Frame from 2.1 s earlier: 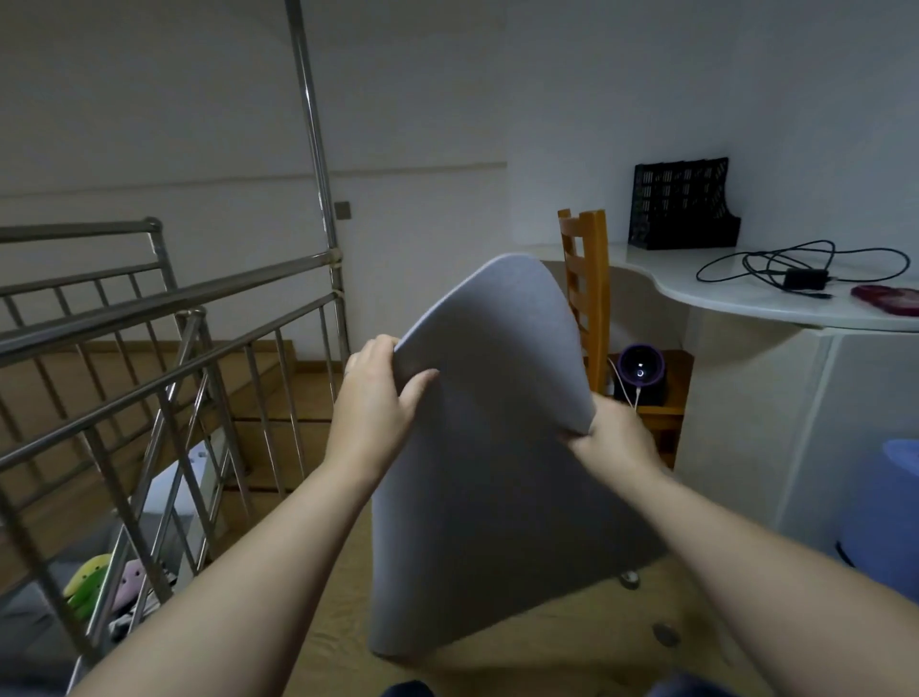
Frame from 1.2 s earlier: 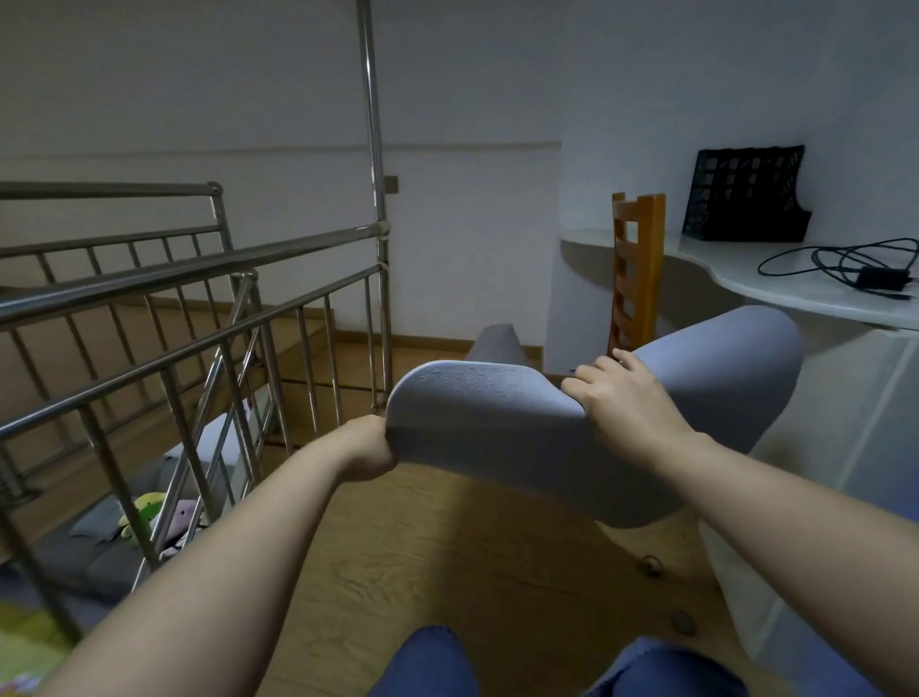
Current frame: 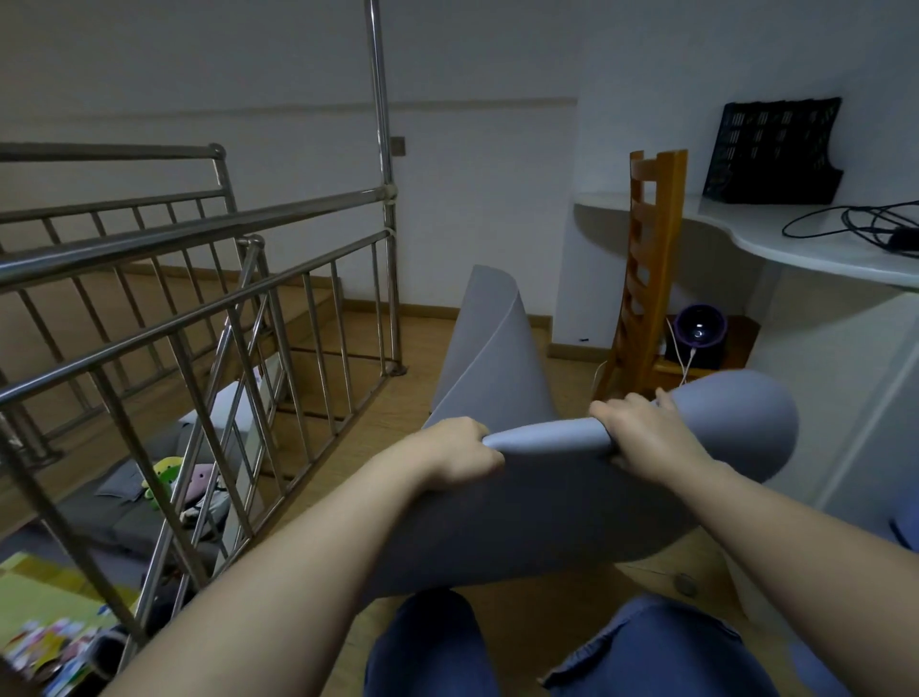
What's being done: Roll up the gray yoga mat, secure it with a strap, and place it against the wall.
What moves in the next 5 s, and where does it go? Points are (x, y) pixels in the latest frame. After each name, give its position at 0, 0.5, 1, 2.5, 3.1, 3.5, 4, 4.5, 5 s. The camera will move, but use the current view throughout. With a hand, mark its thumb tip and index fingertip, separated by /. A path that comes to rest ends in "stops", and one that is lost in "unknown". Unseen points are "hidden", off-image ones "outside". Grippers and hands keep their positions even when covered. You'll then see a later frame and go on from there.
gray yoga mat: (553, 460) (522, 445) (544, 469) (547, 576) (529, 602) (537, 605) (531, 606) (531, 608) (524, 594)
left hand: (491, 457)/(485, 465) (464, 445)/(462, 449) (499, 486)/(510, 425) (519, 598)/(524, 591) outside/(499, 670) (500, 680)/(504, 656) outside/(504, 657) (528, 694)/(509, 663) (509, 693)/(482, 669)
right hand: (602, 450)/(586, 423) (579, 399)/(565, 391) (569, 480)/(569, 450) (601, 620)/(589, 600) outside outside/(593, 673) (582, 688)/(586, 675) outside/(586, 662) (567, 670)/(580, 654)

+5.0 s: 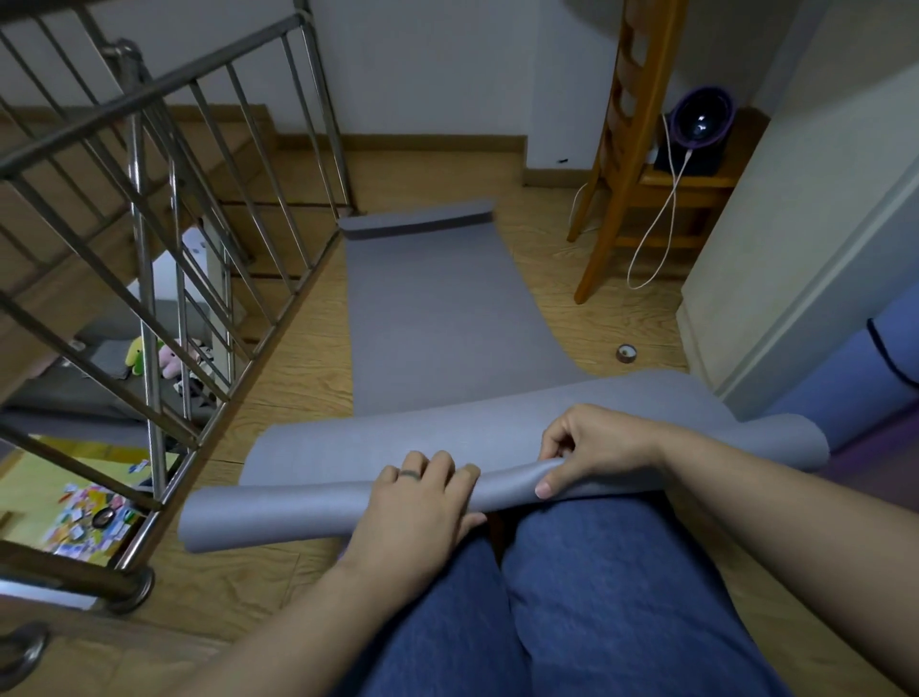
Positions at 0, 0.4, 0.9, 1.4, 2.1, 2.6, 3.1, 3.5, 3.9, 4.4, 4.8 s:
gray yoga mat: (488, 431) (488, 431) (503, 451) (497, 450) (497, 443) (502, 456) (497, 453) (495, 448) (507, 473) (503, 486) (499, 469)
left hand: (475, 521)/(450, 500) (484, 476)/(462, 453) (484, 507)/(468, 511) (489, 490)/(477, 482) (496, 498)/(507, 458) (498, 526)/(510, 497) (504, 540)/(507, 474) (467, 554)/(489, 477) (475, 596)/(508, 518) (478, 611)/(496, 533) (475, 574)/(486, 503)
right hand: (533, 496)/(546, 480) (565, 480)/(586, 437) (582, 539)/(598, 487) (576, 526)/(593, 479) (533, 518)/(546, 469) (549, 575)/(556, 507) (549, 570)/(542, 494) (543, 527)/(533, 469) (566, 592)/(547, 522) (557, 582)/(533, 523) (562, 586)/(540, 509)

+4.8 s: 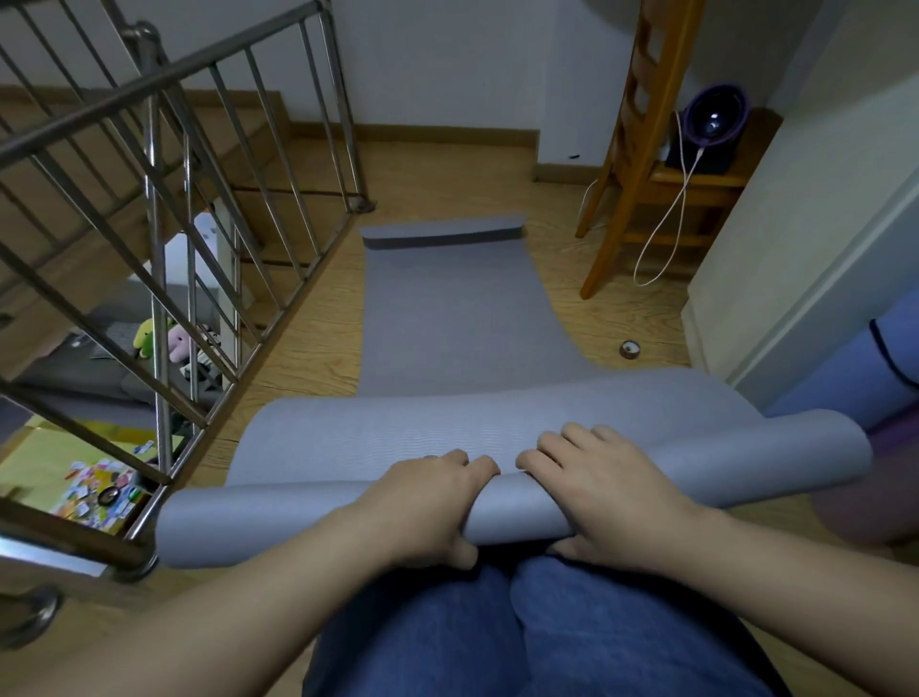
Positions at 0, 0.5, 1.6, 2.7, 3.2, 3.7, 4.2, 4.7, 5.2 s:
gray yoga mat: (503, 446) (520, 471) (507, 438) (516, 444) (511, 435) (516, 458) (513, 454) (524, 475) (527, 478)
left hand: (476, 542)/(489, 477) (495, 608)/(505, 538) (496, 524)/(508, 454) (508, 546)/(509, 473) (493, 505)/(502, 436) (511, 571)/(512, 504) (510, 532)/(502, 446) (524, 588)/(517, 532) (518, 565)/(507, 467)
right hand: (559, 556)/(541, 485) (578, 585)/(552, 521) (557, 552)/(531, 485) (546, 538)/(529, 466) (543, 529)/(523, 457) (547, 562)/(524, 480) (555, 555)/(526, 454) (567, 598)/(525, 501) (551, 573)/(523, 481)

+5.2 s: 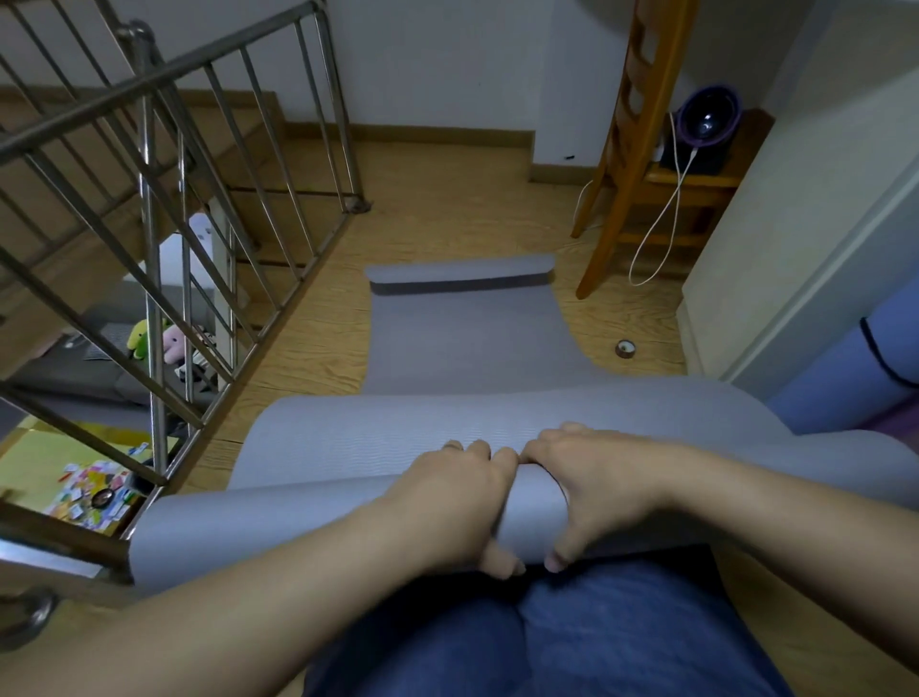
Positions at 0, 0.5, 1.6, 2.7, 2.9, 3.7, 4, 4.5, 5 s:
gray yoga mat: (524, 474) (525, 458) (535, 471) (537, 474) (529, 468) (527, 455) (523, 483) (524, 477) (521, 455)
left hand: (516, 560)/(505, 464) (509, 531)/(512, 432) (509, 549)/(516, 445) (544, 558)/(530, 479) (547, 536)/(527, 474) (522, 531)/(517, 454) (529, 563)/(519, 511) (521, 496)/(514, 428) (535, 453)/(507, 392)
right hand: (548, 567)/(521, 477) (543, 540)/(522, 453) (551, 554)/(520, 485) (563, 570)/(535, 462) (558, 564)/(535, 453) (548, 547)/(526, 448) (554, 582)/(519, 497) (535, 537)/(508, 447) (518, 510)/(506, 410)

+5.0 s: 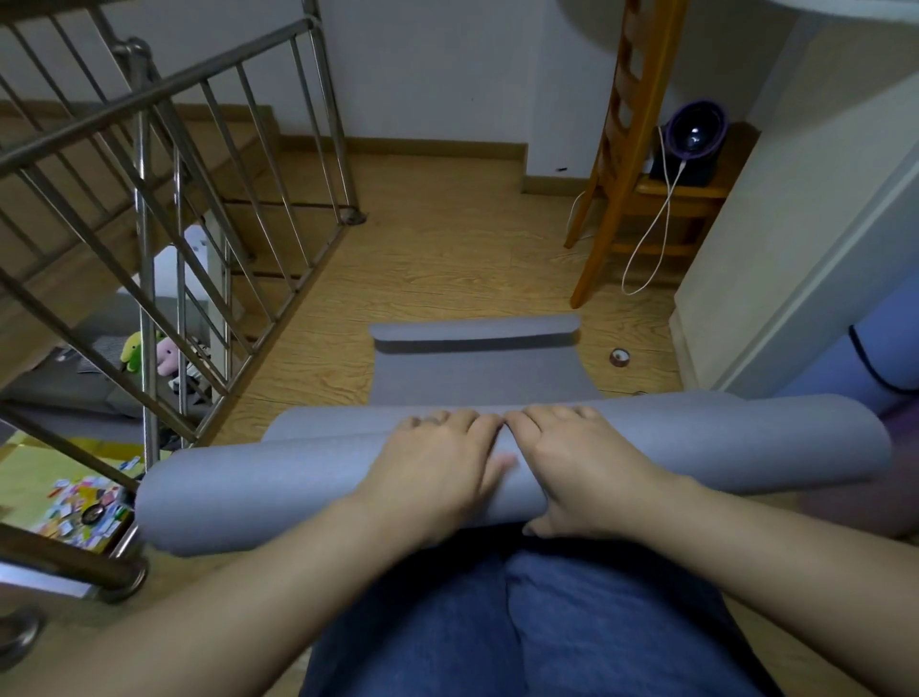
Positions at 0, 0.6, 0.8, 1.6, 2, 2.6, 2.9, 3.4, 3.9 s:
gray yoga mat: (514, 467) (517, 496) (504, 485) (511, 502) (512, 472) (508, 457) (506, 459) (518, 467) (512, 467)
left hand: (528, 465)/(500, 403) (515, 567)/(513, 461) (513, 535)/(511, 471) (496, 571)/(499, 469) (500, 504)/(497, 443) (500, 501)/(495, 396) (498, 515)/(493, 408) (491, 498)/(494, 418) (498, 507)/(500, 392)
right hand: (512, 522)/(499, 421) (531, 578)/(495, 460) (526, 564)/(488, 426) (539, 570)/(495, 483) (523, 553)/(495, 420) (536, 525)/(507, 405) (527, 526)/(495, 406) (543, 524)/(495, 449) (529, 530)/(493, 402)

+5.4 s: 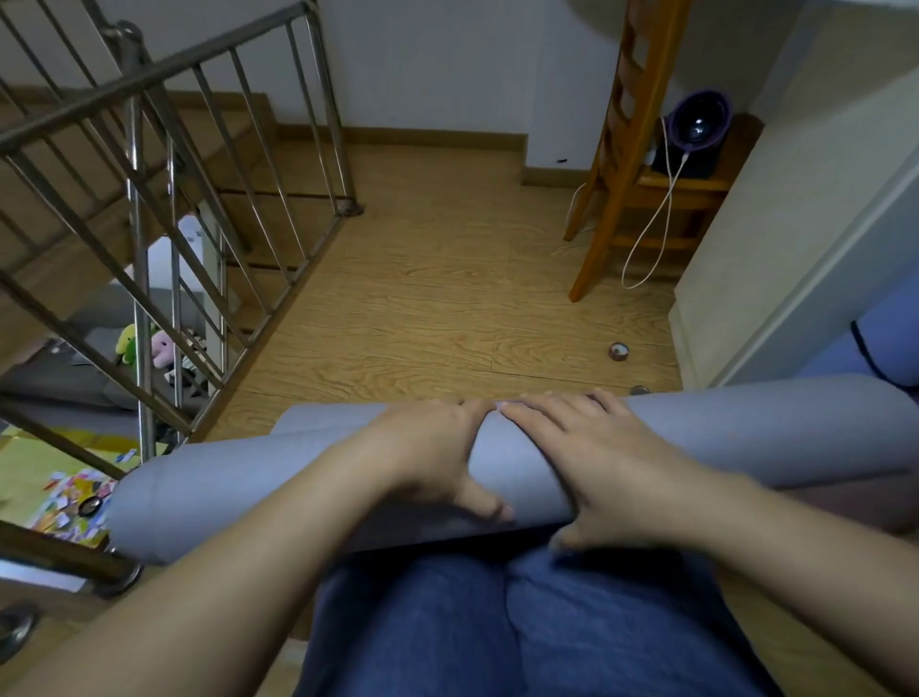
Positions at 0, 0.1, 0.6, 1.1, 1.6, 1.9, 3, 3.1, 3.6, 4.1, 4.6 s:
gray yoga mat: (514, 467) (514, 460) (528, 483) (536, 499) (517, 474) (516, 469) (519, 494) (512, 488) (511, 452) (517, 521) (506, 467)
left hand: (511, 514)/(506, 402) (512, 502)/(502, 393) (519, 532)/(504, 412) (524, 537)/(507, 433) (521, 514)/(497, 429) (505, 522)/(496, 399) (513, 499)/(497, 428) (517, 537)/(490, 433) (503, 515)/(474, 410) (516, 590)/(479, 490) (495, 539)/(479, 405)
right hand: (546, 547)/(502, 407) (540, 547)/(506, 407) (549, 548)/(493, 405) (569, 560)/(497, 458) (543, 551)/(488, 398) (530, 535)/(487, 395) (529, 490)/(491, 425) (524, 481)/(491, 417) (532, 542)/(508, 404) (545, 603)/(484, 466) (513, 484)/(493, 430)

